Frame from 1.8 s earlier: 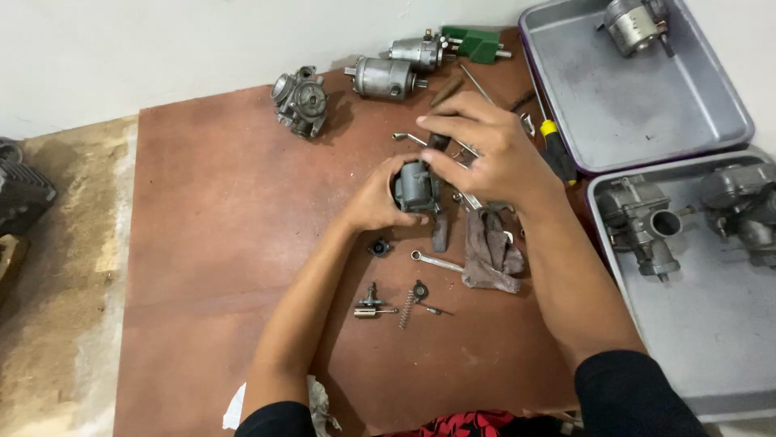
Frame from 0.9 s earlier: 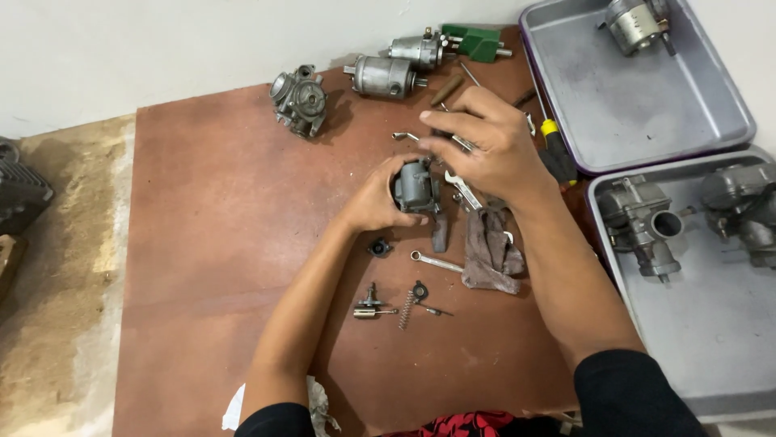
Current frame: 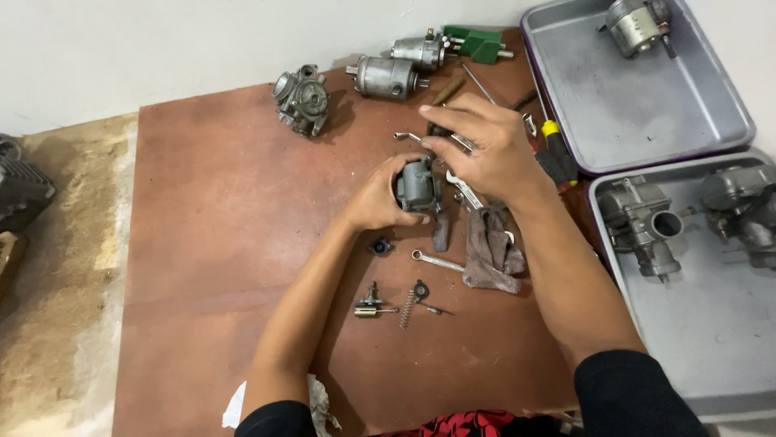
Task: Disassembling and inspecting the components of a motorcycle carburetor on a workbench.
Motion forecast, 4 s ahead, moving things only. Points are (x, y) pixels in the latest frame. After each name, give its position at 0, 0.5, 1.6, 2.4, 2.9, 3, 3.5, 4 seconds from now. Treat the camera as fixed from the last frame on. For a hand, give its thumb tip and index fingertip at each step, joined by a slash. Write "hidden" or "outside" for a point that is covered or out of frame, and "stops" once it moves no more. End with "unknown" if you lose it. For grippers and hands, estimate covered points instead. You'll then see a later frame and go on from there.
dark-handled screwdriver: (436, 131) (435, 133) (433, 156) (421, 164) (422, 180) (422, 180) (414, 179) (426, 188)
right hand: (425, 137)/(422, 115) (429, 136)/(421, 115) (423, 163)/(426, 143) (408, 169)/(408, 154) (414, 184)/(410, 175) (416, 187)/(409, 175) (421, 179)/(407, 164) (408, 199)/(393, 176)

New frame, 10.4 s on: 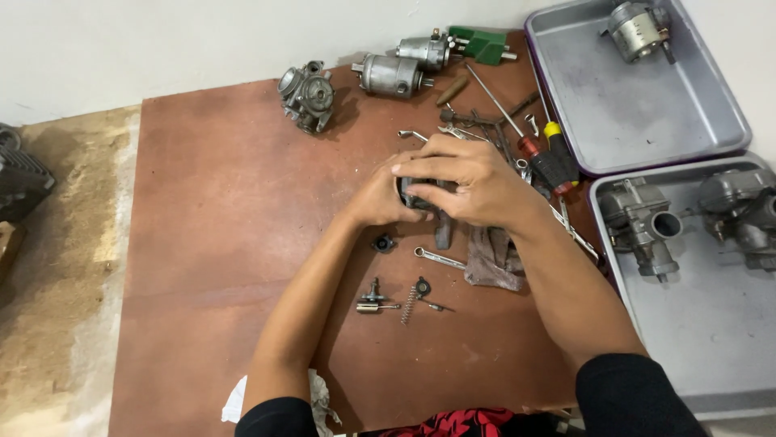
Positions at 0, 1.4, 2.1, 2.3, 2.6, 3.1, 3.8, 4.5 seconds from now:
dark-handled screwdriver: (420, 182) (449, 122) (439, 108) (438, 111) (429, 117) (426, 123) (414, 131) (413, 136)
left hand: (428, 217)/(432, 157) (438, 213)/(425, 148) (437, 224)/(424, 138) (441, 222)/(424, 143) (445, 223)/(422, 141) (443, 225)/(427, 147) (449, 230)/(431, 164) (447, 228)/(429, 170)
right hand: (412, 190)/(397, 170) (438, 130)/(441, 97) (436, 117)/(434, 81) (434, 119)/(432, 84) (426, 128)/(419, 96) (426, 133)/(417, 103) (414, 138)/(401, 116) (406, 137)/(395, 120)

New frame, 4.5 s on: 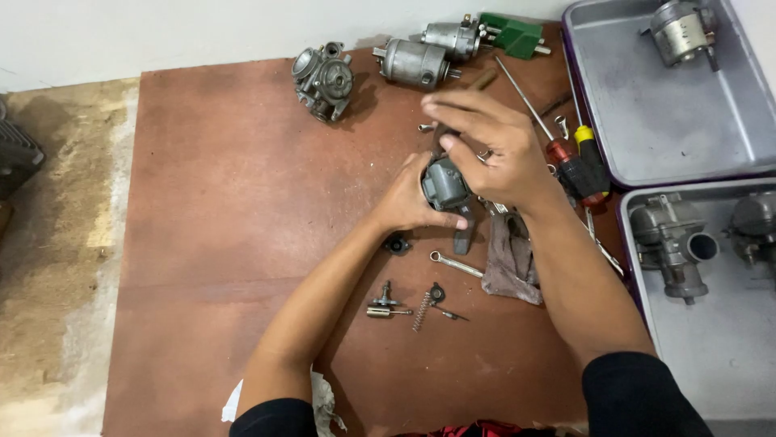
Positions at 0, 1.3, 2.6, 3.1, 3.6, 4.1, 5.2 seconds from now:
left hand: (463, 229)/(447, 166) (464, 229)/(446, 168) (464, 227)/(443, 171) (462, 227)/(445, 167) (463, 227)/(441, 170) (460, 227)/(442, 172) (464, 224)/(441, 147)
right hand: (436, 134)/(425, 115) (421, 142)/(422, 114) (426, 136)/(419, 110) (421, 135)/(419, 110) (420, 142)/(419, 113) (428, 132)/(417, 111) (425, 129)/(425, 102)

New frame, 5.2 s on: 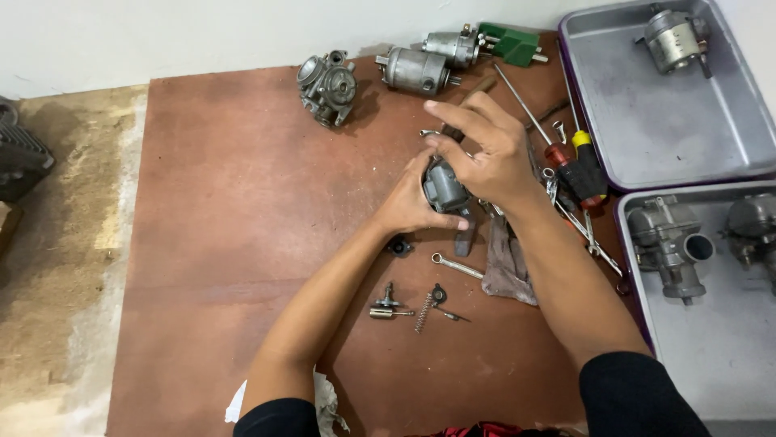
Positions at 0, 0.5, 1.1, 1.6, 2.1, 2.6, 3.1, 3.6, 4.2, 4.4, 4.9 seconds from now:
dark-handled screwdriver: (449, 134) (444, 135) (441, 138) (452, 133) (452, 134) (442, 140) (446, 133) (444, 138) (446, 131) (445, 136) (470, 121)
left hand: (467, 228)/(444, 153) (462, 229)/(449, 162) (460, 234)/(449, 170) (458, 230)/(447, 168) (459, 229)/(449, 170) (455, 228)/(445, 175) (456, 229)/(444, 177) (454, 228)/(446, 173) (452, 228)/(444, 173) (453, 226)/(443, 176) (456, 225)/(446, 165)
right hand: (430, 134)/(431, 108) (431, 135)/(424, 112) (423, 139)/(416, 114) (434, 136)/(430, 101) (433, 139)/(435, 108) (431, 142)/(428, 119) (432, 138)/(424, 108) (425, 145)/(427, 114) (430, 135)/(425, 104) (426, 139)/(422, 120) (444, 119)/(455, 92)

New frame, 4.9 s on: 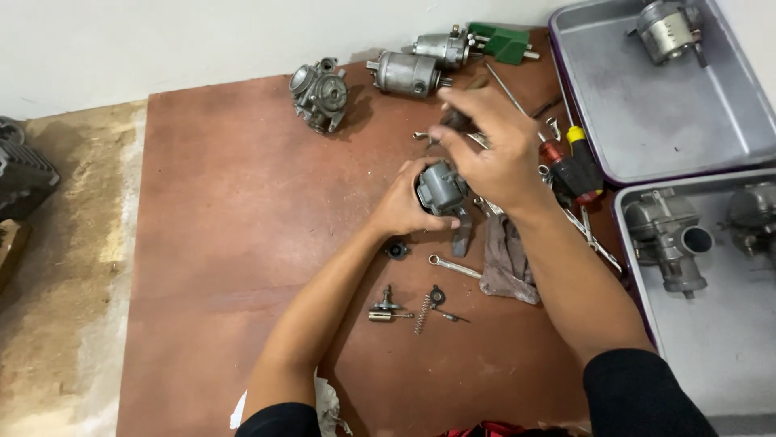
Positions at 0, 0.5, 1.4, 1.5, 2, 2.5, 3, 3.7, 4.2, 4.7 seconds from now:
gray metal carburetor body: (441, 189) (423, 171) stops
dark-handled screwdriver: (453, 123) (479, 118) (470, 131) (465, 134) stops
left hand: (451, 226)/(439, 167) (437, 201)/(415, 145) stops
right hand: (429, 123)/(437, 95) (468, 126)/(465, 89) (452, 139)/(445, 107) (447, 140)/(439, 112) (447, 141)/(442, 109) (449, 143)/(443, 118) (448, 147)/(439, 119) (450, 142)/(432, 108) (445, 142)/(442, 109) (445, 149)/(440, 113)

